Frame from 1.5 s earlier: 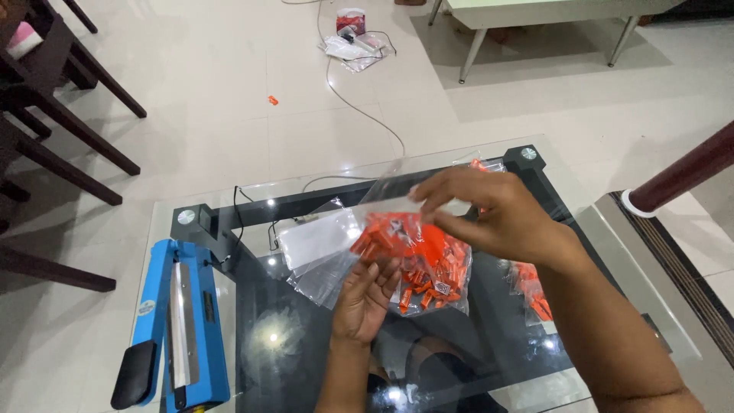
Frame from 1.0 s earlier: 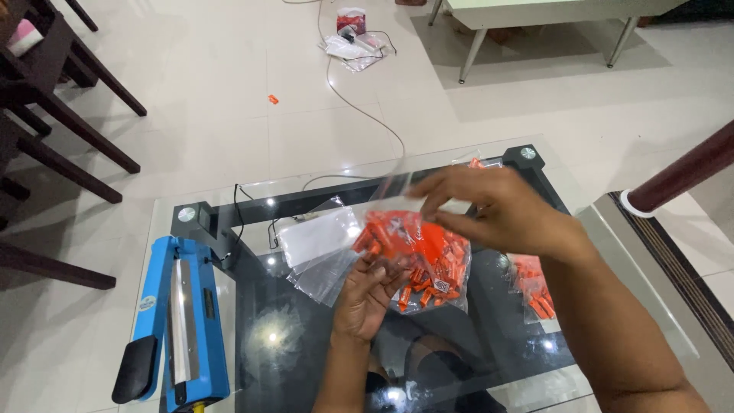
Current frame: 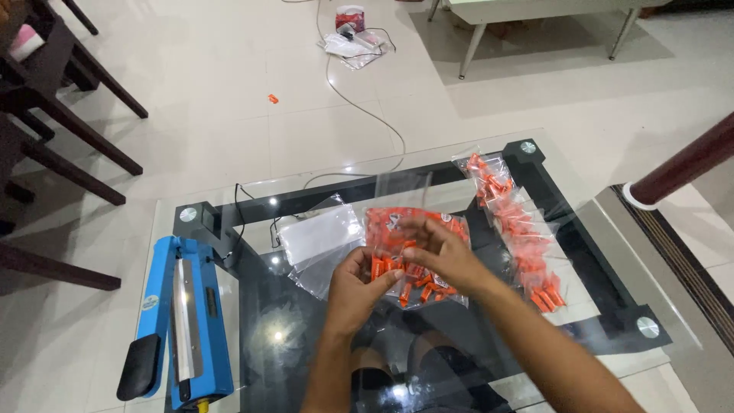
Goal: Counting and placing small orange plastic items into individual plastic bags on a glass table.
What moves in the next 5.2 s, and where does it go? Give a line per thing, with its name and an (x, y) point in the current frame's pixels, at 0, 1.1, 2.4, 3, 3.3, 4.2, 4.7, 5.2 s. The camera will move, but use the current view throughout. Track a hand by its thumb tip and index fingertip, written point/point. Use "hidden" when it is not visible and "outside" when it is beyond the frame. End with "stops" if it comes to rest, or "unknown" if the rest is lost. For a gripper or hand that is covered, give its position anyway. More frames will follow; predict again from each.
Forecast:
small clear bag of orange candies: (397, 233) (403, 241) (404, 246) (404, 243) (404, 251) (411, 269) (414, 278) (407, 283)
left hand: (405, 274)/(390, 254) (390, 252)/(386, 234) (379, 256)/(374, 251) (385, 272)/(379, 246) (388, 269)/(383, 257) (396, 275)/(392, 258) (386, 268)/(382, 254) (385, 268)/(376, 250)
right hand: (402, 254)/(400, 221) (417, 244)/(413, 237) (428, 246)/(420, 236) (429, 257)/(420, 235) (427, 262)/(422, 241) (437, 269)/(434, 260) (435, 276)/(450, 257) (426, 274)/(425, 274)

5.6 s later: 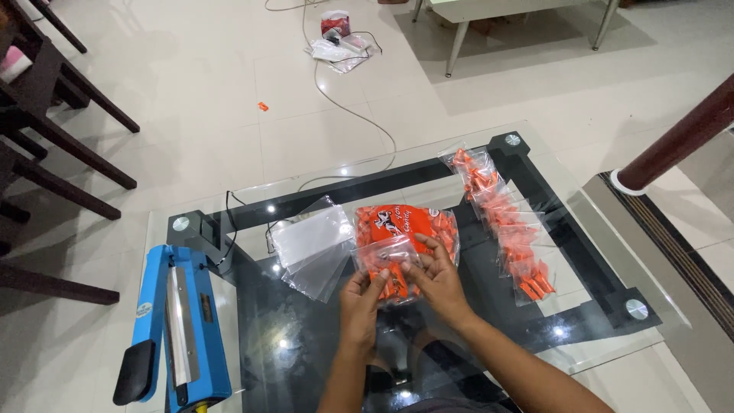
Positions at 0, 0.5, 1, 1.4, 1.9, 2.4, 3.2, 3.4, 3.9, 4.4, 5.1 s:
small clear bag of orange candies: (390, 271) (421, 265) (537, 296) (538, 297) (538, 287) (544, 295) stops
small clear plastic bag: hidden hidden hidden hidden hidden hidden (317, 271) (315, 272) (312, 273) (355, 300) (362, 290)
left hand: (387, 272)/(385, 263) (380, 279)/(372, 270) (362, 297)/(359, 293) (363, 299)/(360, 294) (362, 299)/(361, 295) (363, 299)/(362, 295) (339, 291)/(326, 281) (334, 291)/(328, 285) (321, 287)/(319, 281) (344, 293)/(348, 287) (340, 284)/(325, 269)
right hand: (403, 267)/(410, 239) (432, 274)/(437, 256) (548, 303)/(568, 288) (525, 306)/(555, 282) (519, 293)/(552, 269) (449, 317)/(451, 295) (391, 301)/(383, 280) (390, 301)/(385, 280) (396, 297)/(392, 275) (399, 279)/(393, 261) (402, 281)/(397, 278)

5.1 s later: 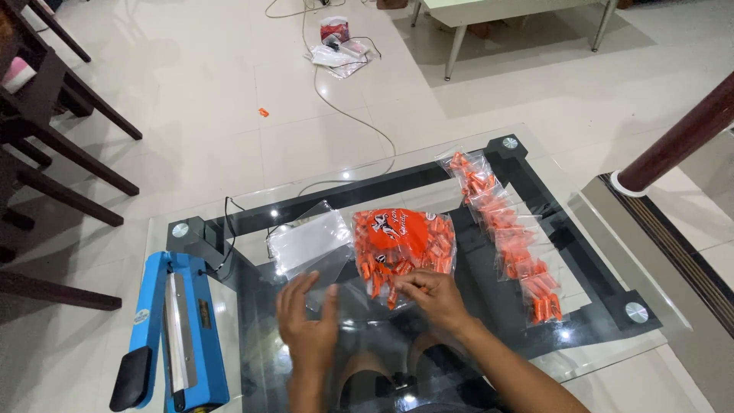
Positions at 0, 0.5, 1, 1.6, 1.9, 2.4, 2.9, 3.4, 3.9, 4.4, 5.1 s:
small clear plastic bag: (358, 296) (371, 276) (373, 269) (376, 285) (377, 289) (380, 298) (372, 305) (378, 304) (363, 284) (353, 324) (351, 323)
left hand: (335, 290)/(320, 275) (335, 283)/(296, 262) (327, 283)/(330, 280) (377, 294)/(374, 295) (385, 299)/(382, 302) (371, 299)/(374, 300) (366, 302)/(371, 298) (372, 303)/(376, 298) (345, 301)/(366, 316) (321, 298)/(332, 293) (327, 298)/(334, 296)
right hand: (397, 286)/(392, 283) (415, 262)/(408, 262) (423, 258)/(418, 250) (379, 300)/(383, 281) (382, 299)/(381, 289) (388, 294)/(386, 289) (381, 323)/(371, 314) (380, 321)/(370, 314) (384, 304)/(380, 279) (373, 362)/(361, 341) (366, 354)/(347, 332)

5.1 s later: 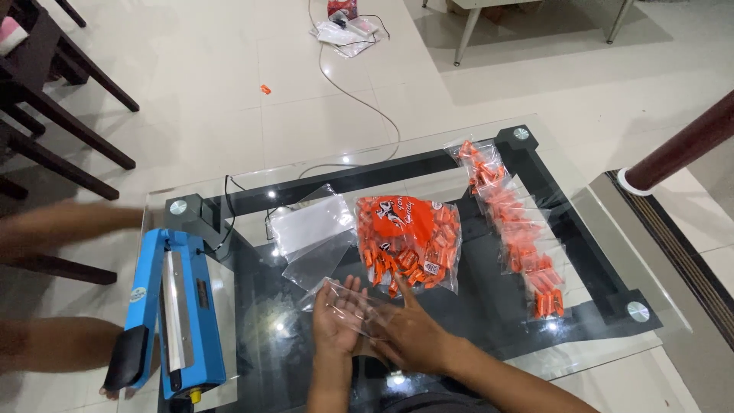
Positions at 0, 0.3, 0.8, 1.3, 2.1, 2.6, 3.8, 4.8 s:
small clear plastic bag: (353, 310) (348, 309) (319, 308) (324, 308) (320, 306) (323, 299) (336, 297) (342, 287)
handful of orange wrapped candies: hidden hidden hidden hidden hidden (402, 267) (374, 297) (328, 290)
left hand: (329, 283)/(336, 282) (323, 283)/(330, 282) (286, 292)/(297, 287) (291, 295)/(304, 288) (288, 297)/(300, 291) (288, 295)/(306, 287) (300, 290)/(315, 286) (317, 284)/(335, 278)
right hand: (369, 341)/(350, 319) (369, 350)/(358, 337) (401, 311)/(388, 275) (417, 301)/(399, 272) (408, 281)/(404, 273) (408, 287)/(400, 278) (383, 312)/(370, 283) (378, 301)/(374, 296)

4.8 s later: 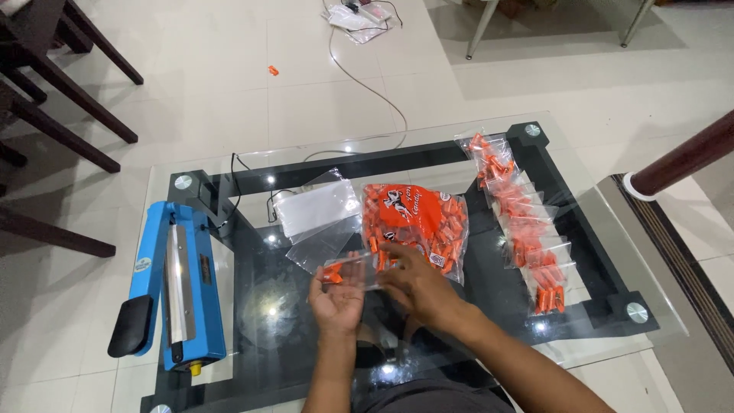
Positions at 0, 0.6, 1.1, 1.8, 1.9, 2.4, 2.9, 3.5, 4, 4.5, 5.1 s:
small clear plastic bag: (347, 272) (339, 274) (339, 274) (348, 270) (347, 270) (351, 270) (355, 269) (370, 250) (369, 250) (376, 253) (388, 261)
handful of orange wrapped candies: hidden (384, 278) (390, 269) (379, 263) (378, 264) (368, 269) hidden hidden hidden hidden hidden
left hand: (321, 268)/(339, 263) (305, 275)/(324, 267) (301, 279)/(325, 272) (310, 276)/(334, 259) (310, 276)/(334, 260) (319, 276)/(338, 261) (320, 271)/(337, 251) (341, 267)/(340, 256) (342, 269)/(338, 258) (346, 271)/(345, 252) (358, 273)/(366, 263)
right hand: (384, 287)/(381, 282) (392, 276)/(388, 267) (392, 279)/(391, 267) (379, 273)/(377, 255) (376, 273)/(373, 256) (376, 279)/(371, 268) (370, 276)/(359, 273) (394, 259)/(390, 254) (401, 260)/(392, 256) (408, 250)/(400, 241) (420, 228)/(408, 237)

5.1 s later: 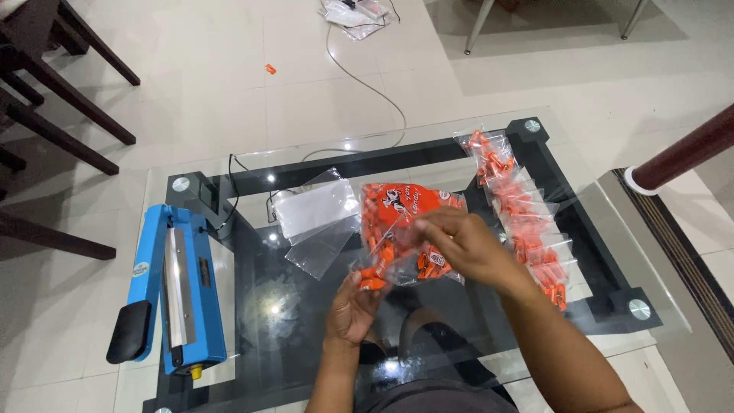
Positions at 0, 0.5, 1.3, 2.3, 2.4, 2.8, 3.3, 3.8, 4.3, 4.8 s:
small clear plastic bag: (388, 260) (397, 249) (403, 253) (393, 258) (395, 259) (397, 261) (397, 263) (400, 262) (405, 267) (424, 296)
left hand: (358, 273)/(366, 263) (366, 275)/(376, 275) (379, 278)/(391, 277) (378, 272)/(377, 252) (378, 272)/(374, 252) (374, 273)/(375, 256) (375, 271)/(376, 268) (377, 276)/(381, 263) (388, 287)/(399, 267) (395, 302)/(401, 268)
right hand: (419, 227)/(407, 236) (425, 231)/(415, 212) (431, 224)/(419, 208) (429, 267)/(429, 259) (428, 278)/(422, 263) (431, 278)/(420, 277) (429, 272)/(419, 266) (425, 258)/(423, 252) (426, 272)/(421, 266) (431, 295)/(438, 303)

